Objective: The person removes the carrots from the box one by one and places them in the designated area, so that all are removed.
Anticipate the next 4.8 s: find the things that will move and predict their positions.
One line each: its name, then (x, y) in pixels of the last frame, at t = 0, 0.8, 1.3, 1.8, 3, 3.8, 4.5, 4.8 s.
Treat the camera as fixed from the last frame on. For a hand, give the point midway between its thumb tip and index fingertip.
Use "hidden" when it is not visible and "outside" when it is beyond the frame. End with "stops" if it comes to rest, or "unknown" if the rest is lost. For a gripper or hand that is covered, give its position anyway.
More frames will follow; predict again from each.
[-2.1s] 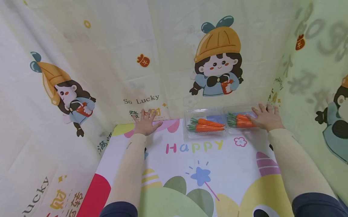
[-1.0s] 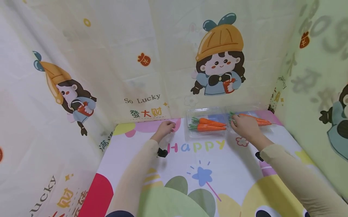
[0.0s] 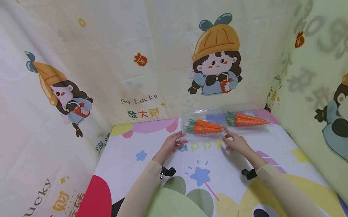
clear plastic clamshell box: (203, 124) (199, 141) (199, 148) stops
orange carrot with green top: (206, 124) (203, 141) (203, 148) stops
orange carrot with green top: (204, 130) (201, 147) (200, 156) (200, 156) (201, 159) stops
left hand: (181, 134) (175, 152) (175, 162) (175, 162) (176, 168) (177, 169) (178, 168) (177, 166)
right hand: (224, 133) (226, 150) (228, 160) (226, 161) (226, 166) (227, 165) (228, 165) (229, 162)

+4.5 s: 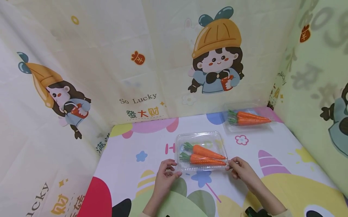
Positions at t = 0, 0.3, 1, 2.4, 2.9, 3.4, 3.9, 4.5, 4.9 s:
clear plastic clamshell box: (201, 151) (201, 151) (201, 154) (202, 160) (203, 165) stops
orange carrot with green top: (204, 151) (204, 151) (204, 152) (207, 160) (207, 165) stops
orange carrot with green top: (203, 160) (202, 160) (203, 161) (205, 170) (205, 174) stops
left hand: (178, 170) (178, 167) (173, 150) (173, 139) (178, 150) (178, 154) (175, 164) (176, 168) (176, 169)
right hand: (230, 166) (231, 163) (226, 159) (228, 165) (229, 172) (230, 173) (231, 167) (211, 171) (205, 171)

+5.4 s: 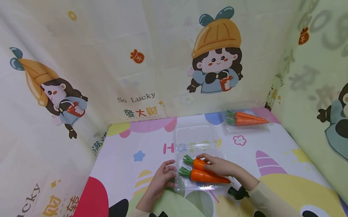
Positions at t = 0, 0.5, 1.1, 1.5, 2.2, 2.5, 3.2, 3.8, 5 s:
orange carrot with green top: (206, 166) (206, 166) (205, 164) (206, 159) (216, 154) (221, 154) (231, 156) (236, 159) (235, 161)
right hand: (200, 166) (201, 167) (201, 160) (205, 152) (216, 146) (223, 146) (233, 149) (237, 153) (241, 153)

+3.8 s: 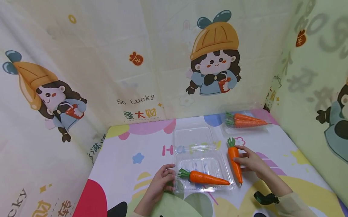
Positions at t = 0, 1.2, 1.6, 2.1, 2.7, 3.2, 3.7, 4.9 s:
right hand: (236, 154) (240, 154) (240, 150) (228, 151) (207, 166) (199, 181) (195, 181) (194, 178)

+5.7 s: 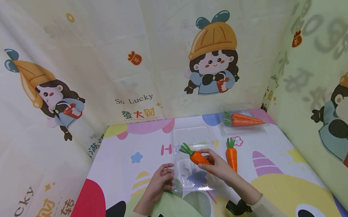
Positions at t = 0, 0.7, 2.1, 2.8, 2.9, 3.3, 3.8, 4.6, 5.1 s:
orange carrot with green top: (202, 162) (207, 160) (213, 159) (225, 160) (227, 160) (233, 160) (240, 159) (243, 161) (241, 160)
right hand: (198, 160) (205, 156) (217, 152) (229, 153) (231, 154) (238, 154) (244, 154) (248, 155) (247, 156)

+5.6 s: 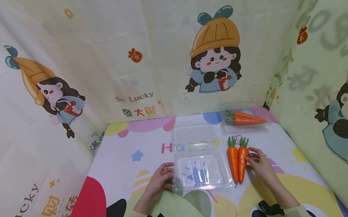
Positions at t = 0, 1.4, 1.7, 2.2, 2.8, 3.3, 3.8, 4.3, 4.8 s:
clear plastic clamshell box: (200, 166) (200, 166) (200, 166) (200, 166) (198, 166) (190, 167) (184, 168) (175, 167) (167, 166)
closed clear plastic box of carrots: (244, 118) (244, 118) (244, 118) (244, 118) (244, 118) (238, 120) (229, 121) (221, 122) (215, 124)
left hand: (173, 171) (181, 164) (201, 175) (221, 188) (220, 189) (213, 189) (205, 190) (195, 189) (186, 187)
right hand: (249, 154) (258, 140) (264, 131) (261, 119) (258, 120) (251, 122) (242, 123) (232, 125) (225, 127)

